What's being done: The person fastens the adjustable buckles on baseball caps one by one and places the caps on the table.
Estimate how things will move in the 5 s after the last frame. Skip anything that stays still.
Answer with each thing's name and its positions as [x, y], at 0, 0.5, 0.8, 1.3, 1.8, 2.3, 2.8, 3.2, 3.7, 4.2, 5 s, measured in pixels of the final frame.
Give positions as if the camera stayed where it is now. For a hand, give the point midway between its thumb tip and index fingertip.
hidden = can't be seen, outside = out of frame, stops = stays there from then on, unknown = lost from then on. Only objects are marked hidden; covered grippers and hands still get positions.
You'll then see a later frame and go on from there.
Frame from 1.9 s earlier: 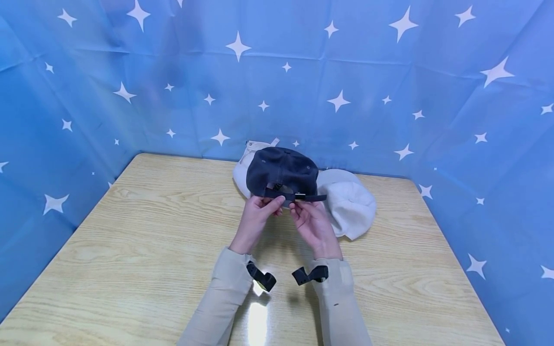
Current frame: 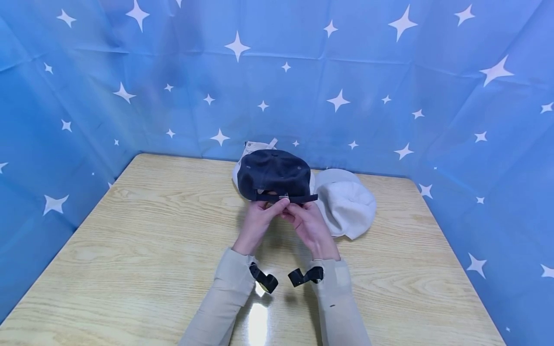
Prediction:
navy baseball cap: [274, 174] [273, 174] [273, 174] [273, 174] [272, 174] [272, 174] [272, 174] [276, 173] [272, 181] [272, 198] [261, 198]
left hand: [293, 198] [292, 197] [292, 198] [292, 198] [292, 198] [290, 198] [286, 195] [259, 183] [244, 180] [249, 189] [240, 187]
right hand: [293, 201] [291, 202] [293, 201] [293, 201] [293, 202] [292, 202] [294, 199] [303, 192] [310, 189] [307, 197] [297, 197]

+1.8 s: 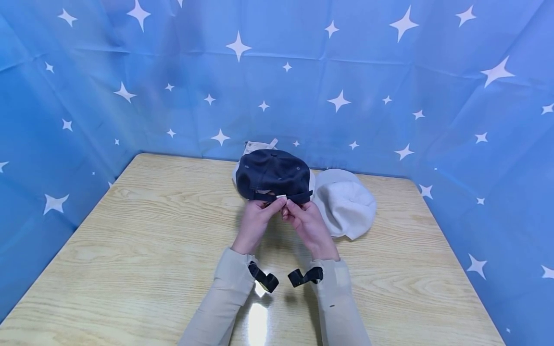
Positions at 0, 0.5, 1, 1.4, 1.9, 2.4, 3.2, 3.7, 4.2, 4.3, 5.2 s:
navy baseball cap: [273, 174] [272, 174] [273, 174] [276, 173] [272, 181] [272, 198] [261, 198] [244, 198] [221, 193] [214, 194] [192, 195]
left hand: [292, 199] [290, 199] [287, 196] [259, 183] [244, 180] [250, 189] [240, 187] [224, 185] [197, 181] [191, 181] [166, 184]
right hand: [293, 202] [293, 202] [295, 200] [304, 192] [310, 190] [307, 197] [297, 198] [279, 196] [257, 193] [252, 193] [228, 190]

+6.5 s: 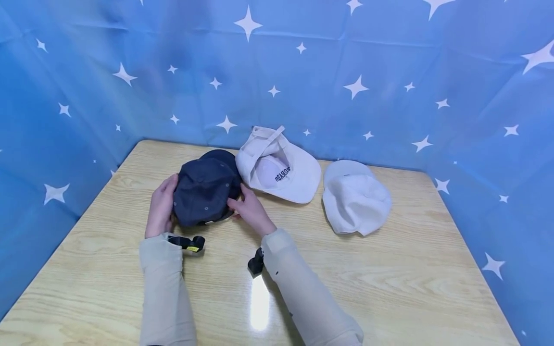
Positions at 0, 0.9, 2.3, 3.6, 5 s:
white baseball cap with black lettering: [277, 165] [277, 165] [277, 165] [277, 165] [292, 173]
left hand: [183, 174] [198, 154] [270, 192] [274, 191] [263, 185]
right hand: [239, 190] [248, 193] [278, 213] [315, 203] [314, 205]

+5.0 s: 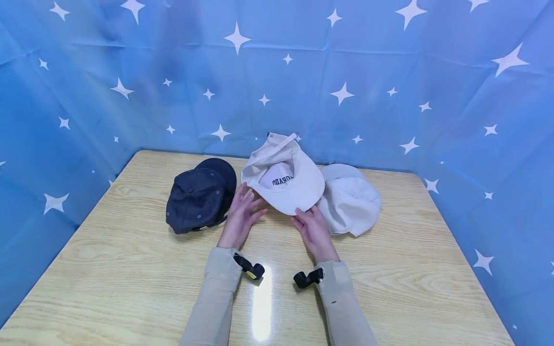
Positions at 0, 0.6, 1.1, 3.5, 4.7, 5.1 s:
white baseball cap with black lettering: [282, 176] [276, 174] [277, 174] [270, 193] stops
left hand: [255, 189] [277, 205] [267, 205] [249, 190] [252, 189] [256, 194]

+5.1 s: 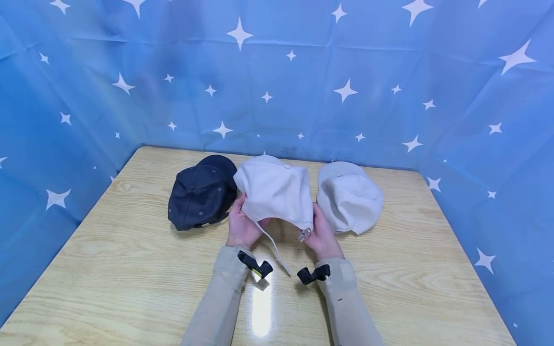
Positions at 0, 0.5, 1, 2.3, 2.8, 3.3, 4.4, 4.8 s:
white baseball cap with black lettering: [274, 190] [276, 185] [277, 182] [285, 174] [276, 179] stops
left hand: [258, 192] [257, 188] [261, 187] [296, 235] [285, 218] [282, 214] [275, 204] [279, 206]
right hand: [311, 202] [317, 195] [312, 204] [315, 201] [298, 210] [293, 212] [302, 206] [299, 206]

